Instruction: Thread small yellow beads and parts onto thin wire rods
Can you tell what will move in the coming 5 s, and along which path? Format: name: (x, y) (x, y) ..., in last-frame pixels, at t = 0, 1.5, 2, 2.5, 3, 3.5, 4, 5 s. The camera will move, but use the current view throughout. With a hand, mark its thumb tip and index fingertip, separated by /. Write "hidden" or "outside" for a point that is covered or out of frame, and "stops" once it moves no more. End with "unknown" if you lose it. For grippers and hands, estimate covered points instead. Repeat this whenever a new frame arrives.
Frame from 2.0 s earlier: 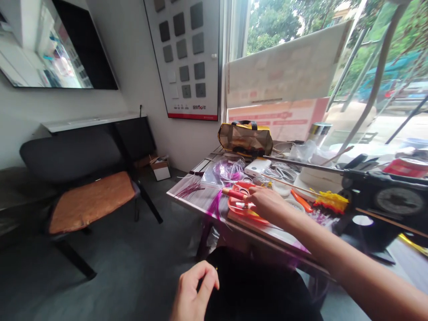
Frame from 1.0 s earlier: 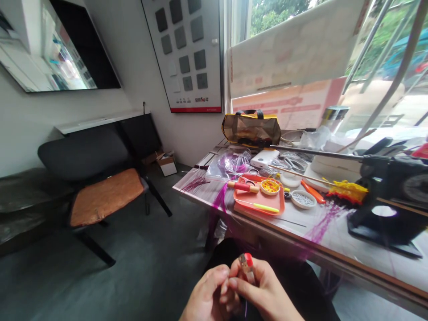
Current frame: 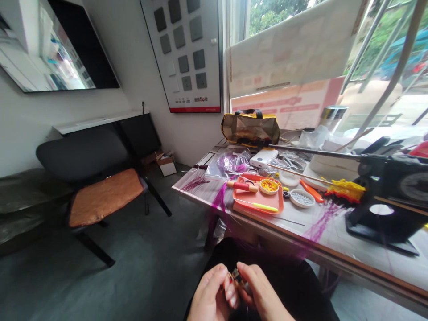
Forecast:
clear lighter with red top: (239, 277) (218, 285) (219, 285) (219, 284) (220, 284) (219, 283) stops
left hand: (229, 267)/(226, 290) (209, 275)/(207, 302) stops
right hand: (236, 257)/(242, 302) (213, 265)/(224, 309) (213, 265)/(223, 309) (213, 265)/(224, 308) (214, 264)/(223, 307) (214, 264)/(224, 305) (215, 264)/(224, 300) (218, 264)/(223, 287)

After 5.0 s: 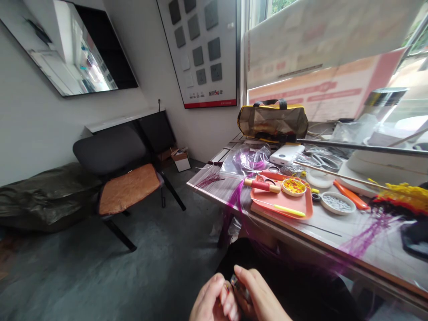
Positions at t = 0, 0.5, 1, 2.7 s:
clear lighter with red top: (237, 284) (269, 176) (259, 178) (273, 199)
thin wire with yellow tip: hidden hidden (232, 256) (249, 251)
right hand: (234, 266)/(239, 288) (283, 190)/(271, 182) (270, 185)/(260, 181) (253, 255)/(258, 264)

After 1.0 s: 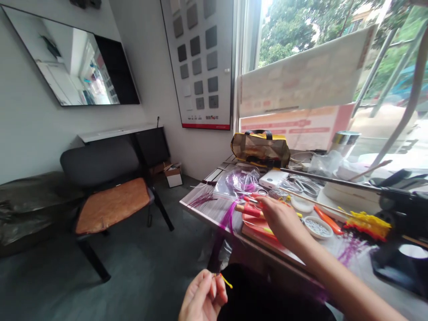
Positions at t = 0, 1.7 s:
clear lighter with red top: (253, 201) (265, 222)
thin wire with yellow tip: (227, 282) (244, 276)
left hand: (216, 273)/(211, 293) (242, 269)/(241, 284)
right hand: (263, 208)/(253, 203) (247, 282)/(253, 291)

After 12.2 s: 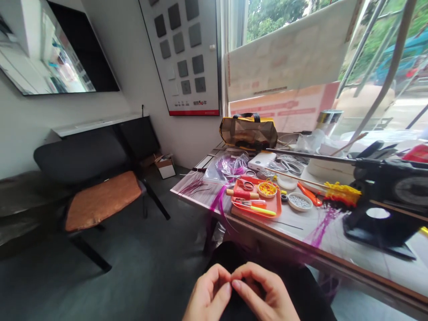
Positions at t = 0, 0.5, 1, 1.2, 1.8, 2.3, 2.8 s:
left hand: (235, 282)/(236, 290) (235, 285)/(233, 294) (221, 274)/(223, 286) (222, 274)/(224, 288) (221, 273)/(221, 290) (224, 274)/(222, 294) (224, 274)/(223, 293)

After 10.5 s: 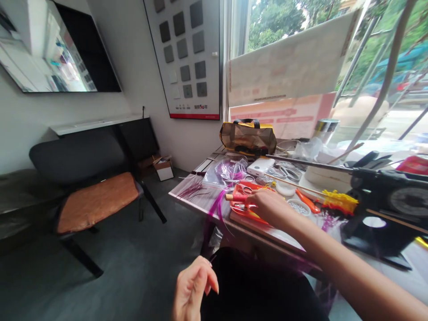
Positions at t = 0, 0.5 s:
clear lighter with red top: (243, 206) (244, 244)
left hand: (204, 268)/(215, 298) (191, 263)/(202, 304)
right hand: (255, 206)/(248, 210) (245, 251)/(242, 259)

